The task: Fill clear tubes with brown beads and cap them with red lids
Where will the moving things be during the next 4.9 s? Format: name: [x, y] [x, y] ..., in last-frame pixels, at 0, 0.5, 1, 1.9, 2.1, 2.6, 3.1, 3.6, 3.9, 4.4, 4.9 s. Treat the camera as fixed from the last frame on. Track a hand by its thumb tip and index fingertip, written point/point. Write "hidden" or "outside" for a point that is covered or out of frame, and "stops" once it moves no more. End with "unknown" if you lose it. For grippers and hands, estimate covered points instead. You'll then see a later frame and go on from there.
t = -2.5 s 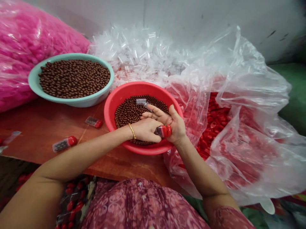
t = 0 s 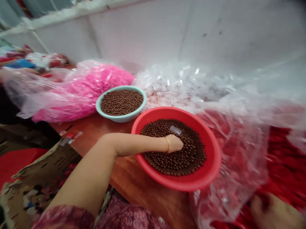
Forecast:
clear plastic tube: hidden [184, 139] [182, 144] [181, 144] [179, 143] [179, 144] [178, 141] [178, 139] [176, 141] [177, 144] [178, 148]
red lid: hidden [299, 218] [196, 144] [188, 141] [192, 137] [184, 138] [180, 134] [178, 132] [175, 135] [178, 138] [182, 143]
left hand: [178, 148]/[181, 151] [185, 148]/[187, 142] [188, 156]/[188, 146] [185, 151]/[184, 149] [187, 150]/[184, 147] [186, 151]/[186, 148] [187, 147]/[187, 146] [186, 146]/[184, 144] [186, 148]/[187, 146] [188, 152]/[186, 153] [192, 156]/[178, 157]

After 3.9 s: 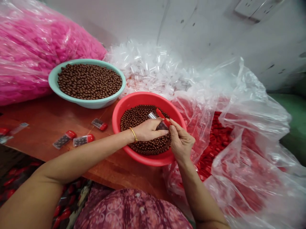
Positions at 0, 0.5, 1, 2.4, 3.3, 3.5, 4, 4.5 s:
clear plastic tube: [162, 126] [164, 129] [163, 132] [75, 132] [54, 141] stops
red lid: [165, 121] [169, 123] [170, 128] [79, 128] [52, 134] stops
clear plastic tube: [152, 116] [152, 116] [152, 116] [152, 116] [159, 111] [157, 112] [162, 128] [161, 117]
left hand: [168, 131]/[168, 129] [171, 135]/[168, 135] [173, 137]/[161, 140] [85, 127]/[83, 123] [161, 113]/[157, 115] [155, 115]/[152, 115] [158, 128]/[160, 129] [165, 125]/[164, 119]
right hand: [170, 126]/[167, 120] [172, 130]/[166, 121] [167, 133]/[162, 116] [197, 151]/[197, 150] [192, 150]/[193, 150] stops

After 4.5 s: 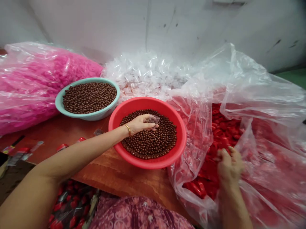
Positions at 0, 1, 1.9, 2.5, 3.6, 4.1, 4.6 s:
clear plastic tube: [153, 120] [150, 125] [147, 125] [145, 129] [147, 132] [151, 141] [112, 152]
red lid: hidden [153, 118] [150, 120] [148, 125] [151, 126] [154, 136] [117, 146]
left hand: [158, 126]/[157, 121] [156, 131]/[154, 131] [154, 136]/[151, 133] [149, 138]/[147, 136] [153, 131]/[152, 137] [157, 141]/[156, 136] [118, 149]/[120, 140]

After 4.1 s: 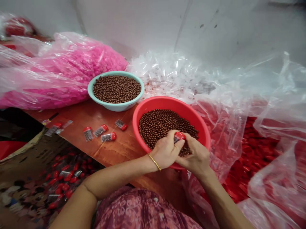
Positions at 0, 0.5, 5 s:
clear plastic tube: [177, 140] [138, 142] hidden
red lid: [180, 135] [142, 137] hidden
left hand: [182, 141]/[179, 136] [146, 140]/[146, 133] unknown
right hand: [172, 149]/[178, 133] [163, 155]/[171, 136] unknown

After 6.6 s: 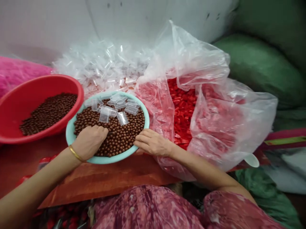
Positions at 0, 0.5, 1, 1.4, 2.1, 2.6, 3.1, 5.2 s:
clear plastic tube: [98, 130] [111, 125] [108, 125] [109, 131] [112, 133] [116, 135] [115, 136] hidden
red lid: hidden [176, 118] [178, 107] [123, 112] [104, 123] [104, 124] [105, 125] hidden
left hand: [101, 134]/[102, 138] [113, 128]/[113, 124] [109, 130]/[111, 126] [111, 137]/[111, 129] [111, 137]/[114, 130] [118, 139]/[116, 127] [113, 141]/[115, 136] [54, 155]/[50, 149]
right hand: [137, 152]/[135, 145] [175, 120]/[174, 118] [180, 109]/[181, 105] [125, 114]/[126, 116] [103, 125]/[98, 126] [104, 127]/[101, 130] [106, 133]/[101, 133] [173, 115]/[174, 114]

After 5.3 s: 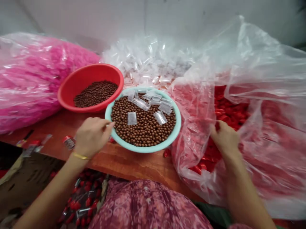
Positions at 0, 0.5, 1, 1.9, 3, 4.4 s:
clear plastic tube: [132, 118] [131, 119] [132, 121] [141, 110] [142, 123] [141, 124]
red lid: hidden [220, 119] [218, 118] [212, 116] [147, 113] [145, 109]
left hand: [113, 124]/[109, 123] [129, 118]/[132, 118] [127, 119]/[128, 116] [145, 116]/[146, 110] [141, 130]/[144, 127] [146, 129]/[145, 125]
right hand: [209, 124]/[211, 124] [216, 123]/[220, 122] unknown

